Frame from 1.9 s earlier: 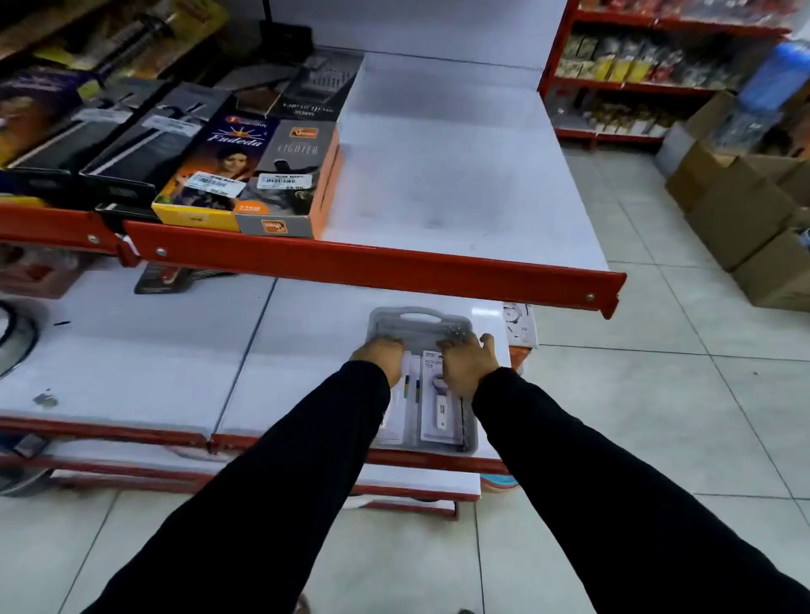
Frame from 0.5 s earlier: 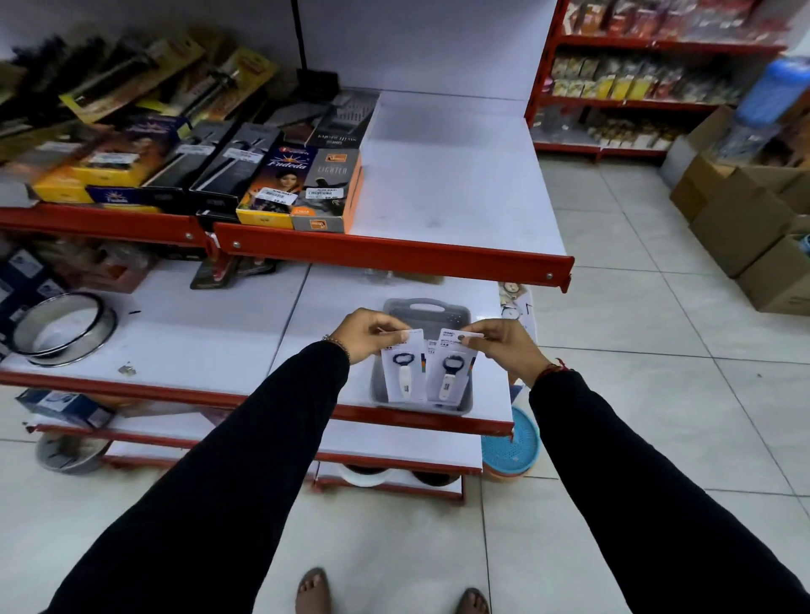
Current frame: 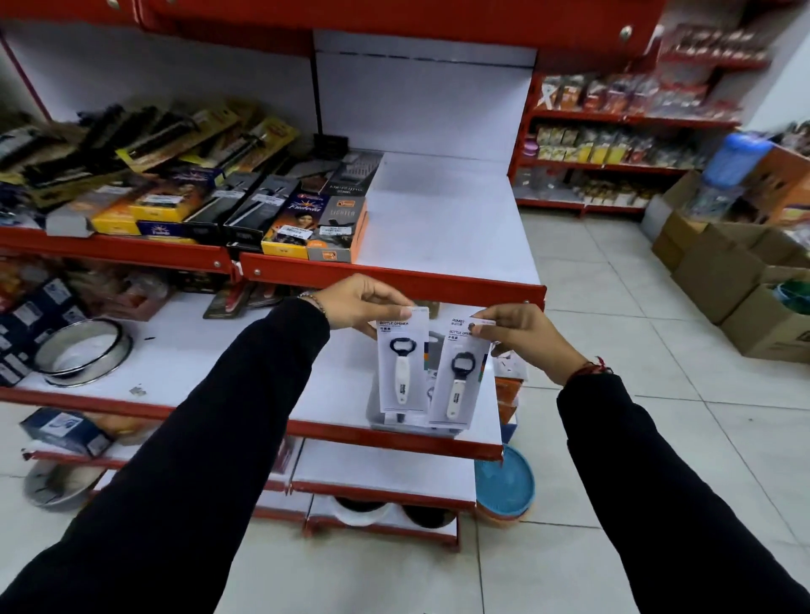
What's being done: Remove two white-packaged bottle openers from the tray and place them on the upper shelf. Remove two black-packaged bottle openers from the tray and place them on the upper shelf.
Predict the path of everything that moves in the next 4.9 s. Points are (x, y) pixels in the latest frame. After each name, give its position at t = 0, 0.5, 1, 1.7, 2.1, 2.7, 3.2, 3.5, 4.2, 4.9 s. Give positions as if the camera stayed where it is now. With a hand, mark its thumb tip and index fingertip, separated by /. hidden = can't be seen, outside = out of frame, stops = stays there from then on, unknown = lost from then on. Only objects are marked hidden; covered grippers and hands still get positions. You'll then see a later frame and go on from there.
white bottle opener pack: (402, 361) (410, 249) (397, 205) (383, 242) stops
white bottle opener pack: (459, 373) (474, 251) (441, 215) (430, 251) stops
left hand: (409, 309)/(416, 307) (419, 197)/(426, 198) (411, 171)/(417, 168) (391, 214)/(390, 221) (398, 206)/(395, 202) (416, 280)/(410, 235) (407, 363)/(410, 331) (400, 371)/(401, 360) (404, 379)/(405, 360) (398, 353)/(404, 350)
right hand: (476, 327)/(472, 324) (489, 209)/(482, 202) (453, 182)/(448, 176) (431, 228)/(427, 227) (440, 216)/(449, 200) (440, 286)/(454, 248) (429, 366)/(435, 340) (436, 366)/(441, 353) (439, 371)/(446, 363) (445, 362)/(443, 357)

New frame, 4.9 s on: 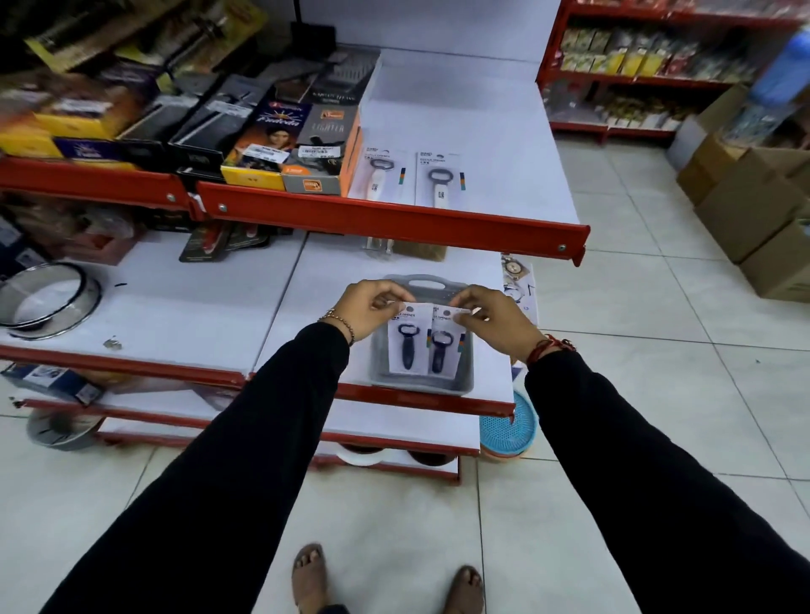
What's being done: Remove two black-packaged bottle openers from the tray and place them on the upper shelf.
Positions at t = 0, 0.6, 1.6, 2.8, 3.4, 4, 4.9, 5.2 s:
black bottle opener pack: (408, 341) (440, 293) (485, 167) (486, 184) stops
black bottle opener pack: (443, 346) (535, 283) (538, 165) (536, 198) (527, 185) stops
left hand: (401, 307)/(408, 304) (431, 216)/(446, 208) (474, 114)/(483, 114) (448, 175)/(444, 160) (441, 193)/(439, 167) (436, 189)/(441, 165) stops
right hand: (456, 317)/(453, 312) (559, 209)/(551, 191) (556, 121)/(549, 113) (491, 188)/(492, 165) (503, 211)/(502, 177) (508, 210)/(497, 170) (521, 213)/(513, 184) (519, 214)/(506, 184)

